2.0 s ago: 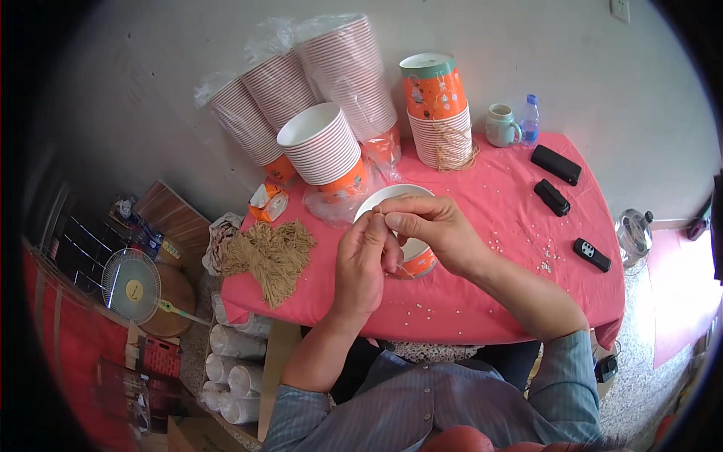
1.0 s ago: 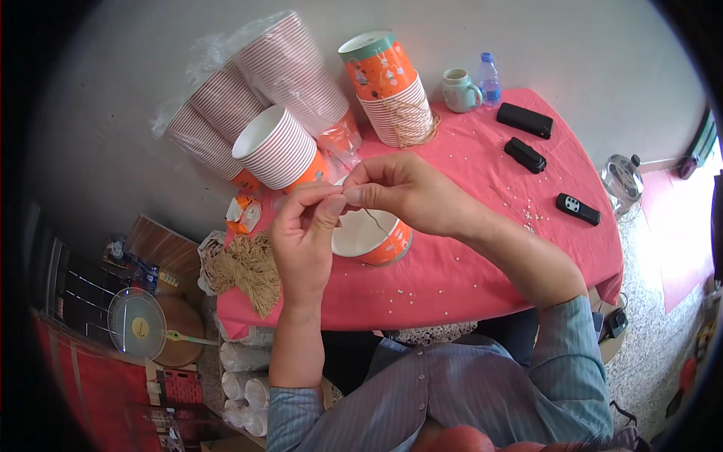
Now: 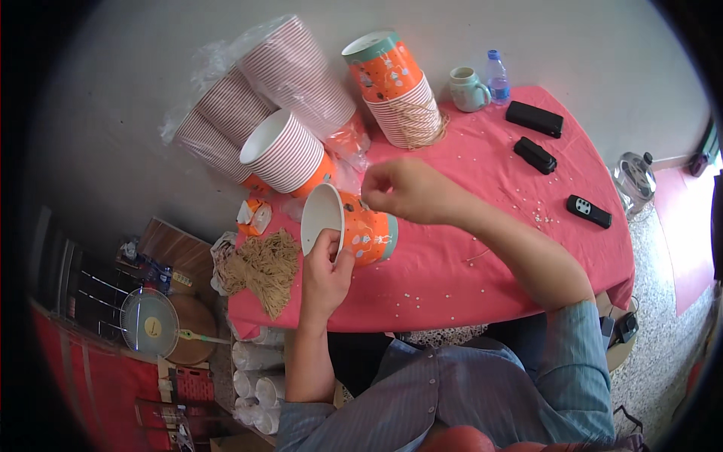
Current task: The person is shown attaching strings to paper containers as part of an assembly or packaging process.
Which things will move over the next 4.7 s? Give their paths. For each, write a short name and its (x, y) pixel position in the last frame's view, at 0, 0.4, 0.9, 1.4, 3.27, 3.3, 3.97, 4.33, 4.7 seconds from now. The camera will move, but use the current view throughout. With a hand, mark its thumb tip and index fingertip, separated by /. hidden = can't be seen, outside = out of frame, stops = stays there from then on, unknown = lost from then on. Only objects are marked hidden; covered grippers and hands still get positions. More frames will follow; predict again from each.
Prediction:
orange paper bucket: (348, 226) (344, 229) (345, 228) (344, 229) (360, 220) (359, 221) (320, 212) (328, 217) (330, 216)
piece of twine: (361, 201) (355, 217) (355, 216) (359, 214) (359, 194) (358, 197) (359, 217) (372, 230) (377, 228)
left hand: (351, 247)/(351, 242) (348, 254)/(346, 249) (353, 254)/(348, 248) (356, 252)/(350, 248) (326, 200)/(327, 199) (315, 199)/(315, 198) (373, 238)/(370, 232) (381, 238)/(376, 234) (374, 230)/(383, 231)
right hand: (372, 200)/(372, 196) (365, 218)/(367, 211) (368, 221)/(368, 214) (374, 217)/(374, 212) (402, 196)/(399, 192) (405, 194)/(402, 190) (377, 217)/(387, 227) (382, 231)/(388, 228) (391, 240)/(394, 237)

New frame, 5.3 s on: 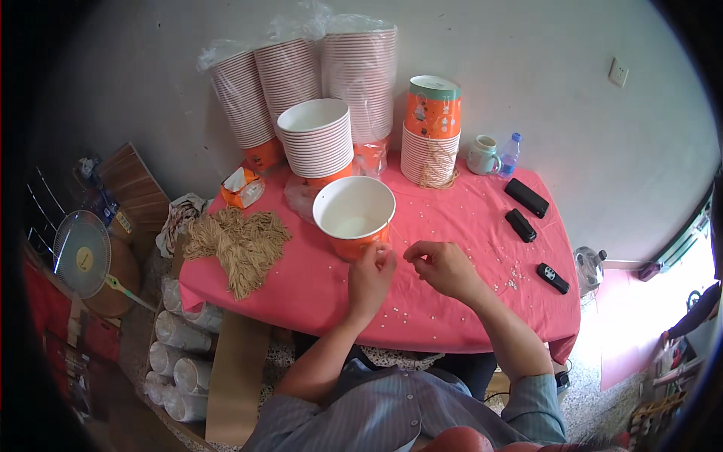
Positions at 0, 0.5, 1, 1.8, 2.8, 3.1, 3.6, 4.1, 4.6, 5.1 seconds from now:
piece of twine: (389, 245) (386, 234) (387, 236) (394, 251) (397, 248) (400, 254) (393, 254) (378, 257) stops
left hand: (394, 253)/(388, 248) (389, 255)/(379, 240) (392, 245)/(396, 248) (397, 249)/(399, 248) (401, 260)/(405, 258) (400, 260)/(404, 258) (391, 259)/(397, 256) (380, 259)/(383, 261) (369, 262)/(373, 263) (369, 257)/(375, 259)
right hand: (417, 261)/(410, 255) (389, 234)/(392, 227) (391, 239)/(395, 236) (406, 279)/(406, 278) (412, 265)/(412, 262) (412, 264)/(412, 264) (401, 260)/(404, 258) (384, 254)/(382, 250) (380, 258)/(380, 255) (379, 256)/(374, 251)

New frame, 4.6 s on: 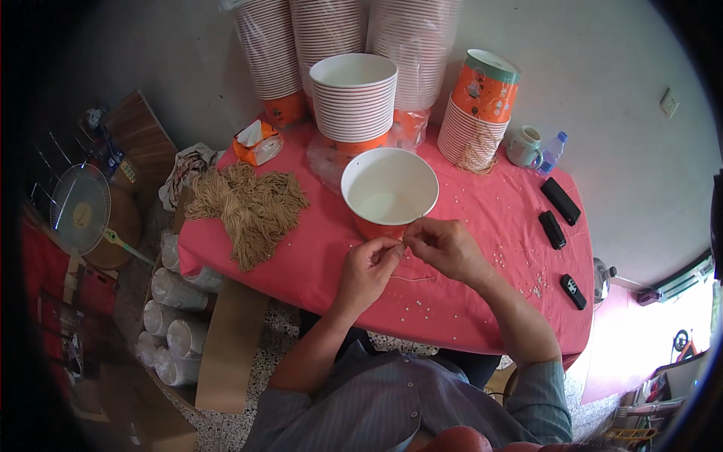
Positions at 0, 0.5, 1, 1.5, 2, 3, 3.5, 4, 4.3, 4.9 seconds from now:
piece of twine: (403, 243) (406, 244) (404, 242) (401, 245) (403, 235) (402, 224) (401, 231) (403, 232) (410, 235) (416, 245)
left hand: (399, 248)/(402, 248) (400, 243)/(406, 245) (397, 241)/(407, 245) (390, 241)/(396, 242) (384, 228)/(392, 229) (398, 237)/(397, 232) (394, 243)/(397, 234) (402, 241)/(400, 235) (402, 245)/(402, 245) (412, 253)/(416, 256)
right hand: (412, 246)/(412, 241) (412, 244)/(407, 238) (411, 248)/(411, 240) (412, 246)/(413, 241) (415, 237)/(413, 234) (412, 225)/(414, 218) (408, 236)/(412, 226) (413, 244)/(412, 228) (426, 257)/(426, 246) (425, 263)/(424, 248)

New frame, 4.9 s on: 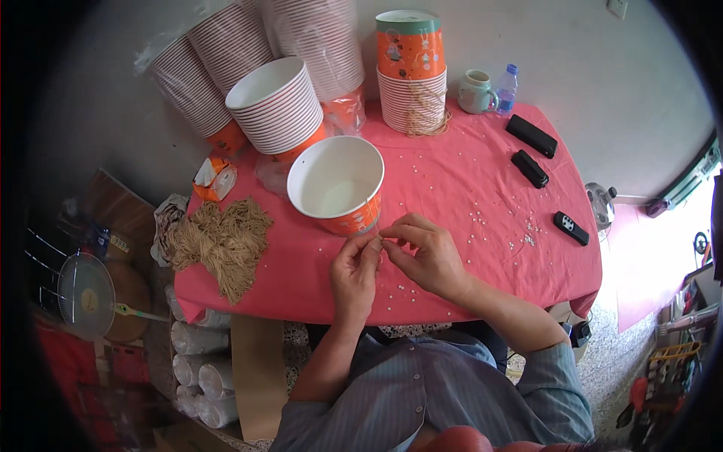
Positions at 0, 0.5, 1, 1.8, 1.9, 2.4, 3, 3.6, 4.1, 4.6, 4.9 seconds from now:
piece of twine: (376, 232) (386, 234) (389, 239) (392, 237) (394, 235) (398, 236) (394, 226) (411, 211) (398, 194) (386, 180) (370, 164)
left hand: (375, 242)/(382, 243) (385, 244)/(385, 241) (384, 234)/(391, 238) (382, 229)/(391, 233) (386, 231)/(393, 235) (383, 225)/(389, 227) (365, 237)/(362, 226) (400, 215)/(400, 205) (380, 198)/(376, 184) (375, 194)/(362, 163) (369, 179)/(365, 170)
right hand: (391, 247)/(385, 233) (404, 246)/(403, 241) (405, 254)/(405, 250) (412, 257)/(412, 251) (416, 253)/(416, 248) (421, 251)/(423, 247) (413, 253)/(407, 252) (435, 219)/(433, 228) (422, 173)/(416, 177) (384, 147)/(387, 155) (375, 141)/(377, 151)

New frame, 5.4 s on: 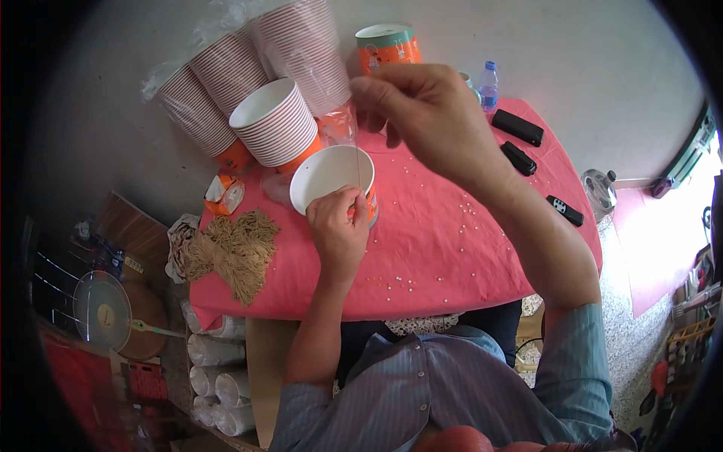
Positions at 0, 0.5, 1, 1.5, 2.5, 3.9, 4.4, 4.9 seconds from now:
orange paper bucket: (333, 186) (330, 186) (341, 197) (395, 211) (408, 214) (407, 219) stops
piece of twine: (358, 158) (371, 138) (412, 117) (424, 120) (420, 233) (416, 233) (413, 235) (406, 232)
left hand: (362, 196)/(359, 192) (368, 197)/(364, 198) (396, 199)/(385, 206) (445, 218)/(444, 216) (353, 200)/(360, 187) (363, 208)/(371, 191) (364, 208)/(371, 192) (367, 205)/(375, 198)
right hand: (357, 91)/(357, 108) (396, 44)/(377, 77) (460, 34)/(426, 27) outside (390, 202)/(394, 203) (381, 196)/(385, 195) (381, 199)/(388, 207) (376, 200)/(384, 207)

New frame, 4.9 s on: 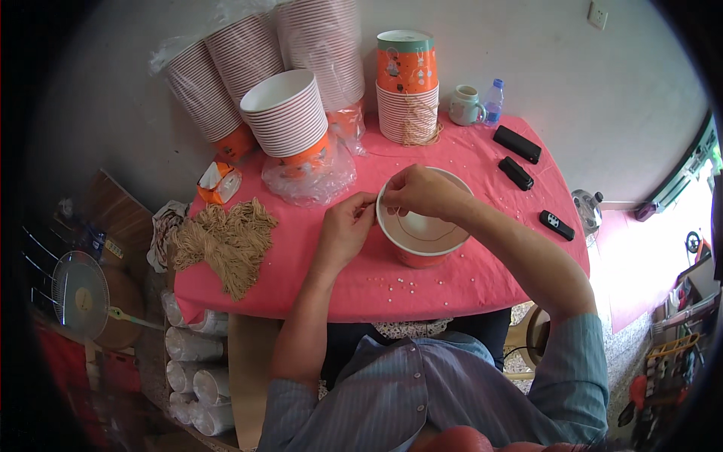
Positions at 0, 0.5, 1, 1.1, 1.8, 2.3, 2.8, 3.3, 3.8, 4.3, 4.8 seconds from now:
piece of twine: (411, 234) (363, 197) (364, 183) (381, 181) (392, 193) (403, 197) (407, 204) (405, 194) (399, 196) (398, 206) (390, 207)
left hand: (374, 205)/(382, 198) (321, 184)/(325, 186) (347, 166)/(348, 164) (374, 164)/(376, 157) (384, 185)/(387, 184) (391, 196)/(388, 199) (392, 200)/(391, 207) (395, 199)/(396, 202) (383, 198)/(382, 199) (389, 204)/(392, 206) (373, 212)/(372, 214)
right hand: (385, 200)/(391, 208) (397, 204)/(394, 205) (394, 197)/(383, 179) (382, 190)/(375, 179) (400, 157)/(394, 178) (423, 194)/(401, 172) (425, 188)/(423, 180) (427, 195)/(425, 194) (425, 197)/(427, 191) (409, 196)/(409, 189) (417, 195)/(419, 187)

